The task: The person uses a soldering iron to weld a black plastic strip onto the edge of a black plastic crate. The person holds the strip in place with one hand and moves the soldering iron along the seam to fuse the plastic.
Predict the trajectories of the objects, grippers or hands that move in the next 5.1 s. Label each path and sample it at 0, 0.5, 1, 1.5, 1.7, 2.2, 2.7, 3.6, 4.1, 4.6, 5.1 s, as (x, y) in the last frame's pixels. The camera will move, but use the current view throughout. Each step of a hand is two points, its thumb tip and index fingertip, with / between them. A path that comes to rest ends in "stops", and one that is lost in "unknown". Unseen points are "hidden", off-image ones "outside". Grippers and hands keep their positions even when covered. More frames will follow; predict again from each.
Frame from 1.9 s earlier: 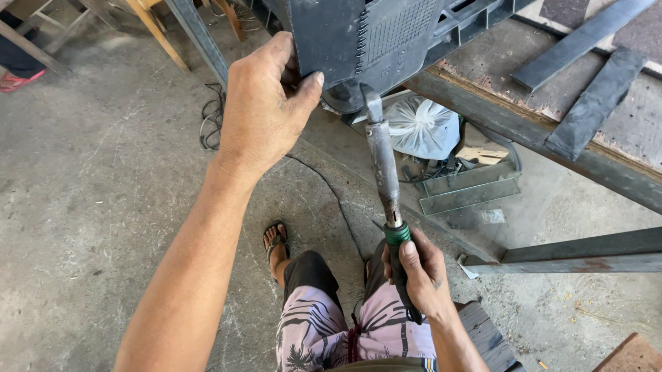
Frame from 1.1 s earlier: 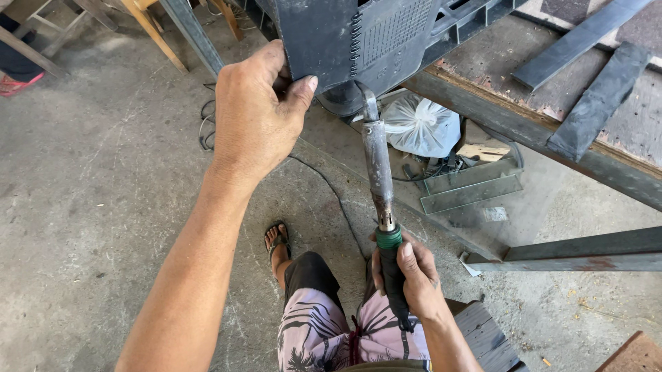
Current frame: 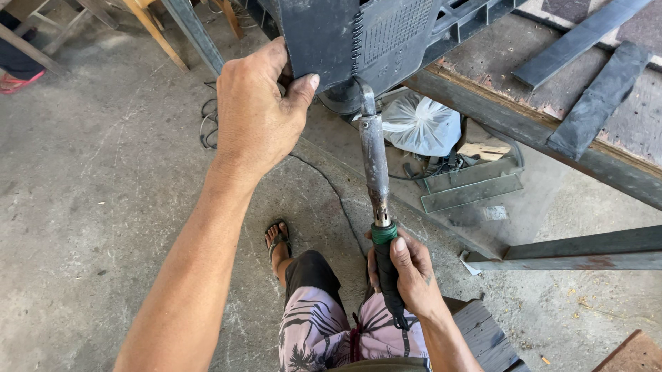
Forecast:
soldering iron with green and black handle: (380, 203) (378, 202) (375, 201) (385, 211) (381, 213) (374, 213) (372, 215) (369, 212) (393, 189) stops
left hand: (316, 75)/(316, 52) (315, 75)/(316, 46) (315, 74)/(318, 45) (316, 72)/(316, 55) (314, 69)/(316, 53) (317, 69)/(314, 63) (318, 70)/(313, 67) (317, 68)/(317, 54) (315, 66)/(316, 54) (315, 68)/(316, 47) (315, 68)/(318, 38)
right hand: (398, 240)/(369, 236) (395, 238)/(368, 236) (391, 238)/(365, 236) (408, 244)/(372, 244) (411, 242)/(367, 248) (403, 241)/(359, 246) (401, 243)/(356, 250) (398, 239)/(353, 247) (404, 236)/(389, 225) (401, 227)/(391, 215) (401, 224)/(396, 225)

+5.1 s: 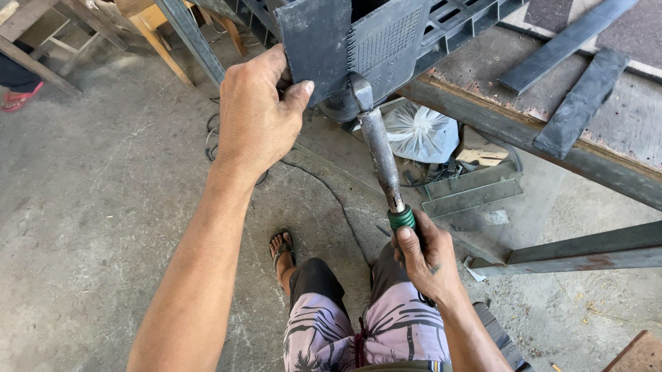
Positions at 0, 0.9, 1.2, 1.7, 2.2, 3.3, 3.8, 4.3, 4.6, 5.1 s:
soldering iron with green and black handle: (392, 191) (391, 192) (392, 192) (391, 191) (390, 190) (393, 202) (389, 197) (391, 195) (392, 194) (404, 226)
short wide black plastic strip: (314, 46) (310, 50) (309, 50) (308, 50) (306, 49) (305, 49) (304, 53) (306, 56) (306, 56) (304, 38)
left hand: (310, 82)/(313, 55) (307, 84)/(312, 53) (308, 84)/(311, 56) (306, 83)/(311, 56) (306, 83)/(311, 62) (305, 73)/(306, 58) (301, 76)/(302, 72) (302, 77)/(304, 70) (303, 78)/(305, 70) (305, 70)/(302, 46)
right hand: (400, 227)/(395, 229) (397, 226)/(398, 228) (398, 225)/(400, 229) (398, 223)/(399, 230) (395, 222)/(400, 232) (406, 241)/(399, 241) (398, 230)/(397, 233) (399, 228)/(398, 230) (397, 227)/(401, 232) (400, 277)/(408, 257)

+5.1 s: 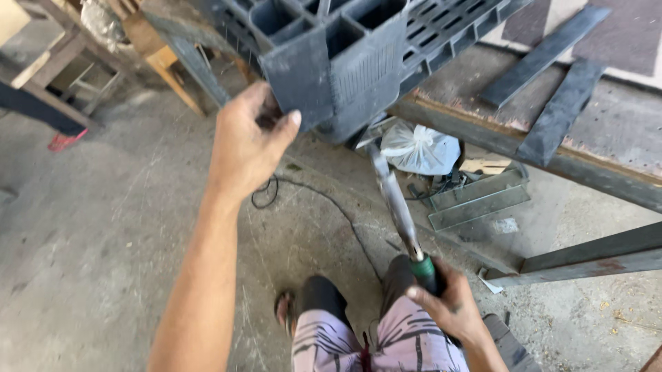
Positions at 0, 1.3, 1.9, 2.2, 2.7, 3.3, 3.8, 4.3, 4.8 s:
soldering iron with green and black handle: (410, 238) (449, 249) (513, 344) outside outside hidden (429, 275) (358, 294) (324, 286)
short wide black plastic strip: (299, 80) (405, 71) stops
right hand: (410, 288)/(417, 268) (435, 261)/(456, 273) (493, 332)/(493, 362) outside outside outside (386, 282)/(390, 287) (309, 293)/(326, 303) (277, 300)/(304, 300)

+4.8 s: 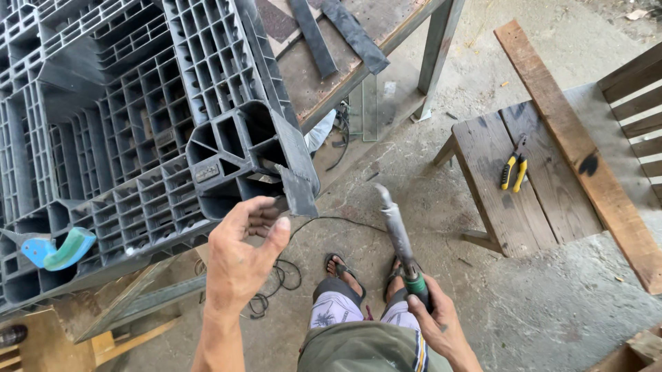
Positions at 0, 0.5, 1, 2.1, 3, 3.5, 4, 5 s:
soldering iron with green and black handle: (408, 261) (412, 270) (374, 322) (380, 211) (351, 207) (352, 211) (356, 216) (369, 240)
short wide black plastic strip: (298, 193) (298, 193) (298, 193) (290, 190) (282, 200) (282, 199) (283, 198) (284, 194)
left hand: (287, 220)/(272, 199) (263, 213)/(259, 197) (250, 195)/(244, 180) (284, 179)/(266, 177) (277, 183)/(261, 179) (277, 181)/(266, 179) (277, 179)/(265, 177) (278, 178)/(265, 173)
right hand: (412, 299)/(413, 279) (416, 308)/(422, 289) (366, 360)/(376, 340) (405, 228)/(394, 220) (376, 213)/(366, 207) (378, 217)/(367, 211) (381, 222)/(369, 216) (395, 243)/(384, 236)

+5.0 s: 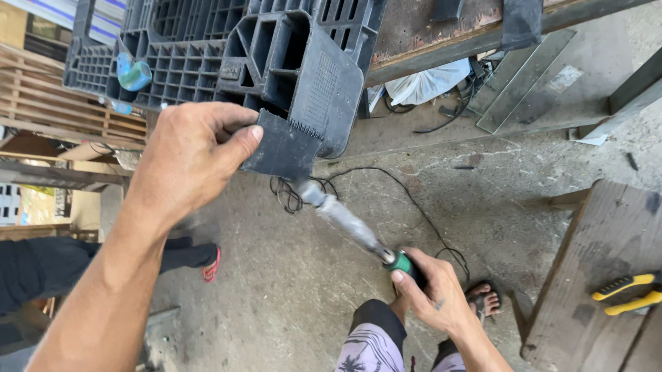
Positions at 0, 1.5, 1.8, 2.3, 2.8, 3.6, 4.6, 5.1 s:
soldering iron with green and black handle: (374, 248) (377, 299) (407, 261) (393, 195) (387, 190) (391, 193) (392, 190) (399, 186)
short wide black plastic strip: (282, 148) (284, 164) (308, 143) (303, 130) (302, 130) (303, 136) (303, 136) (308, 134)
left hand: (258, 130)/(257, 115) (290, 132)/(292, 125) (299, 110)/(297, 91) (287, 106)/(284, 98) (286, 108)/(283, 104) (288, 115)/(286, 111) (287, 116)/(285, 117) (294, 110)/(292, 109)
right hand: (394, 274)/(396, 255) (370, 330)/(373, 313) (409, 297)/(411, 278) (407, 225)/(411, 226) (402, 214)/(407, 219) (404, 219)/(414, 223) (405, 213)/(417, 221) (411, 208)/(424, 217)

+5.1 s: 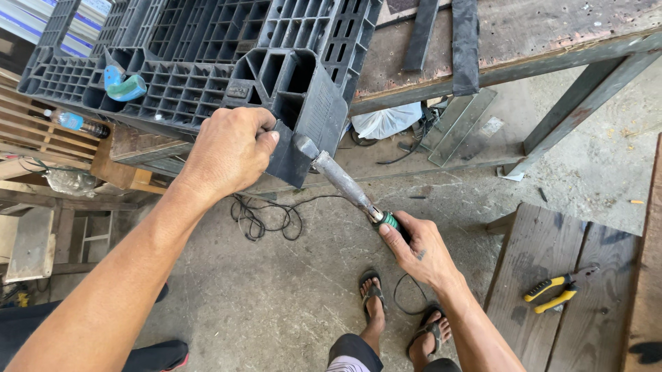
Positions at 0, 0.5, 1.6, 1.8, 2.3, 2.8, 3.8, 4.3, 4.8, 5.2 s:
soldering iron with green and black handle: (368, 208) (362, 235) (380, 208) (382, 211) (373, 209) stops
short wide black plastic strip: (289, 157) (289, 187) (265, 174) (282, 172) (292, 188) (295, 196) stops
left hand: (277, 135)/(273, 134) (283, 168)/(277, 156) (254, 187)/(250, 168) (265, 186)/(260, 170) (273, 193)/(267, 179) (277, 196)/(274, 183) (271, 192)/(270, 181) stops
right hand: (381, 226)/(390, 235) (383, 264)/(386, 270) (391, 239)/(384, 227) (399, 232)/(389, 220) (399, 226)/(389, 221) (396, 225)/(388, 223) (395, 220)/(401, 226) stops

